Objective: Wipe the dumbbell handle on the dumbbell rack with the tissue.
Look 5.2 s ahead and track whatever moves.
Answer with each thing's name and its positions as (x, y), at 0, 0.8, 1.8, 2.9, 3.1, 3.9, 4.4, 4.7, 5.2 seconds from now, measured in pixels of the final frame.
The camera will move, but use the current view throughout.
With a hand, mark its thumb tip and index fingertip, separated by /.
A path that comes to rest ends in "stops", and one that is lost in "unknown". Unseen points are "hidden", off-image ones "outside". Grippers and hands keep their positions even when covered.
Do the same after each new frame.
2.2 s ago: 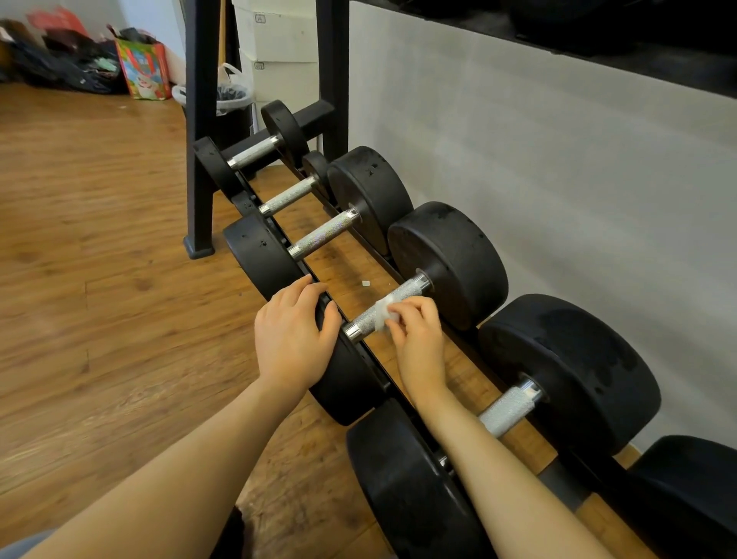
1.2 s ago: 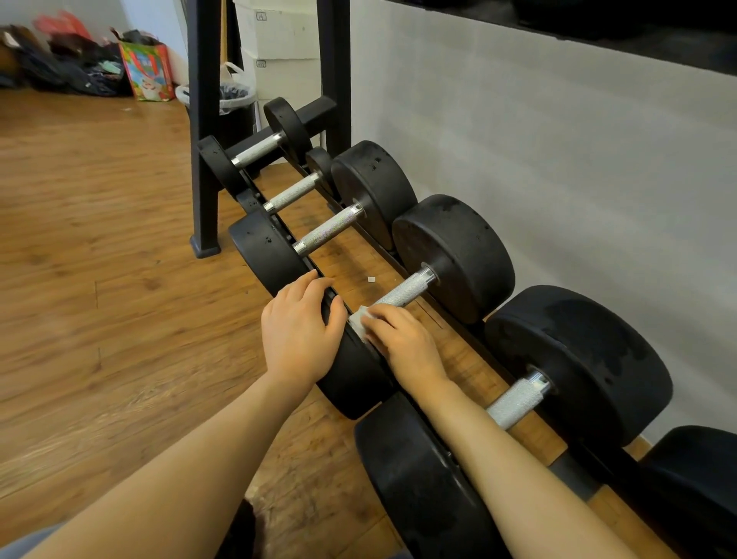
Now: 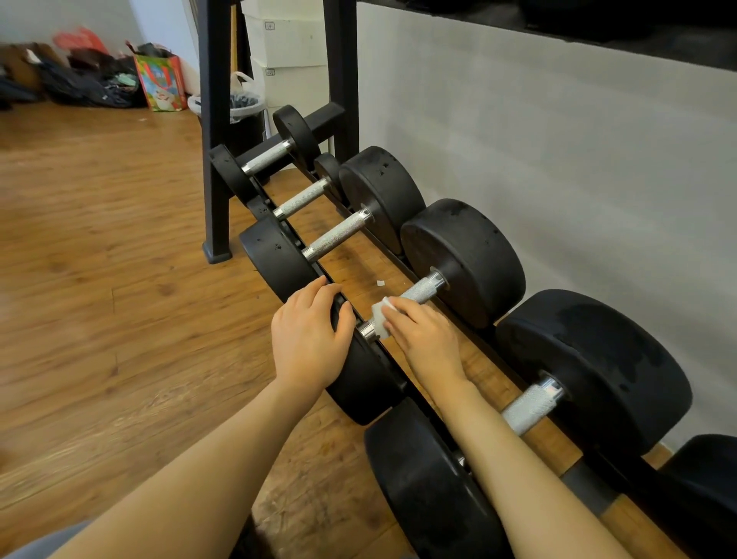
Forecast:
small white tissue: (381, 316) (366, 323) (388, 304) (396, 304) (379, 318) (383, 316) (365, 267) (338, 245) (345, 233)
left hand: (344, 302)/(337, 283) (337, 321)/(333, 287) (335, 323)/(333, 288) (335, 322)/(333, 287) (334, 323)/(333, 288) (337, 321)/(333, 283) (274, 275)/(266, 249) (269, 229)/(262, 211) (294, 216)/(290, 213)
right hand: (391, 334)/(385, 306) (377, 337)/(360, 311) (392, 318)/(387, 297) (403, 322)/(403, 297) (383, 329)/(381, 315) (394, 339)/(387, 306) (371, 280)/(368, 260) (342, 253)/(342, 242) (352, 252)/(351, 226)

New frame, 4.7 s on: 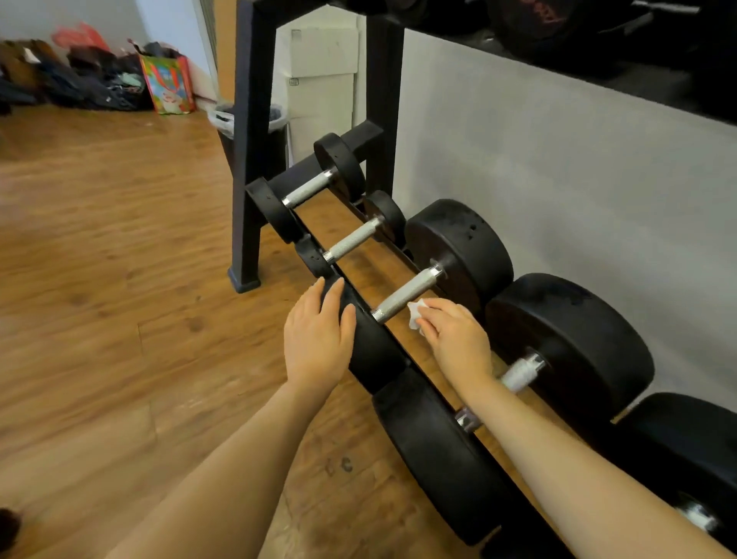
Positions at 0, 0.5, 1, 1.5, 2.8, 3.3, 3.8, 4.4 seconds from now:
small white tissue: (416, 313) (416, 293) (419, 278) (416, 278) (414, 278) (411, 279) (409, 284) (414, 278)
left hand: (346, 304)/(334, 279) (369, 283)/(357, 273) (355, 299)/(354, 291) (356, 297)/(355, 291) (357, 299)/(360, 288) stops
right hand: (421, 323)/(420, 310) (425, 315)/(424, 287) (424, 293)/(426, 273) (420, 296)/(425, 272) (415, 274)/(415, 264) (412, 277)/(413, 268) (415, 305)/(416, 275) (418, 295)/(418, 269)

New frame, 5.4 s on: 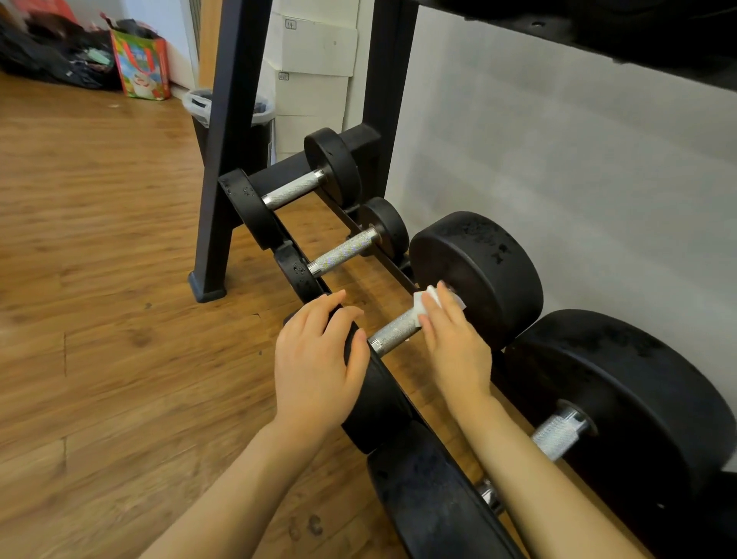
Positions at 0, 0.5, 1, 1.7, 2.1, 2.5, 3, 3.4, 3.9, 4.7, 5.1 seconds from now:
small white tissue: (423, 302) (407, 311) (420, 306) (431, 299) (431, 301) (425, 307) (435, 307) (433, 306) (432, 307) (412, 319) (402, 324)
right hand: (421, 324)/(425, 295) (411, 341)/(414, 303) (416, 335)/(427, 295) (434, 325)/(440, 297) (434, 336)/(441, 301) (427, 333)/(429, 305) (438, 330)/(441, 306) (436, 331)/(442, 298) (439, 330)/(439, 303) (418, 328)/(409, 313) (415, 337)/(409, 318)

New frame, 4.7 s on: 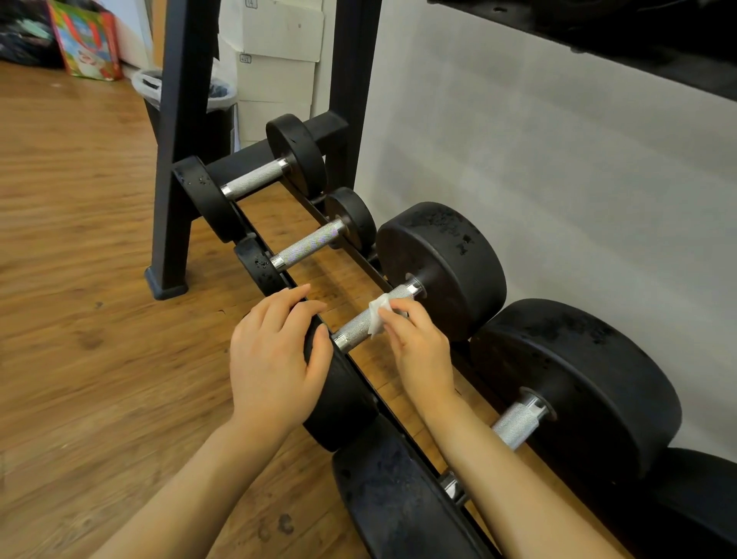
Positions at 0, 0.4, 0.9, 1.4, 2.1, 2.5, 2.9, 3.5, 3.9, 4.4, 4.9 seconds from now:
small white tissue: (379, 312) (369, 318) (377, 316) (386, 311) (382, 314) (371, 316) (372, 314) (364, 320) (347, 333) stops
right hand: (384, 322)/(376, 306) (382, 330)/(376, 311) (385, 336)/(381, 308) (394, 327)/(390, 299) (388, 330)/(384, 304) (381, 338)/(375, 310) (378, 331)/(374, 306) (375, 332)/(372, 305) (360, 337)/(346, 318) (358, 330)/(347, 316) (356, 322)/(349, 316)

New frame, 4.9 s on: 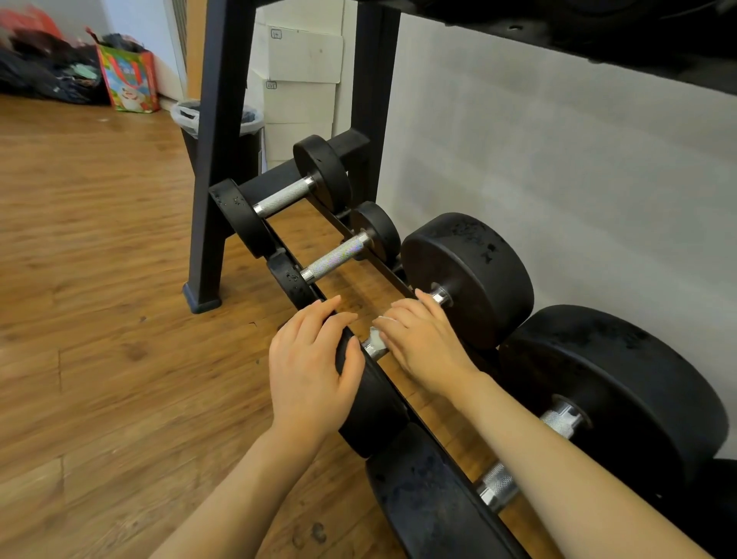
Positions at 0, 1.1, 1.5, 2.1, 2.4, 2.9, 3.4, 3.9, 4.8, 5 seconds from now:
small white tissue: (378, 340) (382, 332) (384, 332) (394, 329) (391, 329) (395, 331) (396, 334) (385, 347) (394, 344) (381, 351)
right hand: (384, 332)/(377, 325) (390, 345)/(387, 319) (391, 348)/(391, 329) (400, 342)/(399, 323) (395, 344)/(393, 324) (400, 341)/(398, 324) (402, 344)/(400, 327) (392, 352)/(387, 338) (395, 349)/(391, 334) (385, 357)/(378, 339)

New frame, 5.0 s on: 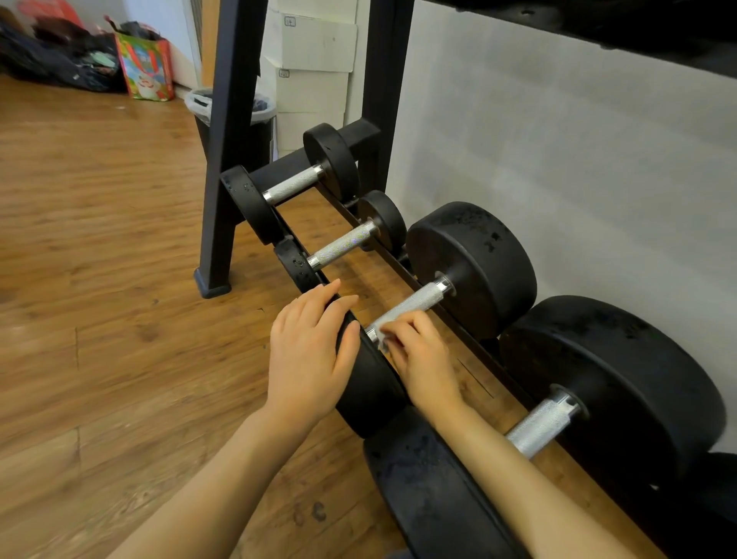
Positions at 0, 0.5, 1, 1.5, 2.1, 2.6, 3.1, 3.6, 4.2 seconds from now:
small white tissue: (382, 337) (380, 333) (380, 330) (383, 328) (378, 327) (370, 333) (373, 325) (371, 328) (382, 320)
right hand: (386, 343)/(380, 325) (387, 339)/(380, 321) (386, 337)/(380, 314) (394, 340)/(383, 307) (385, 339)/(380, 315) (380, 341)/(373, 317) (378, 335)/(374, 313) (380, 337)/(370, 316) (386, 329)/(383, 311)

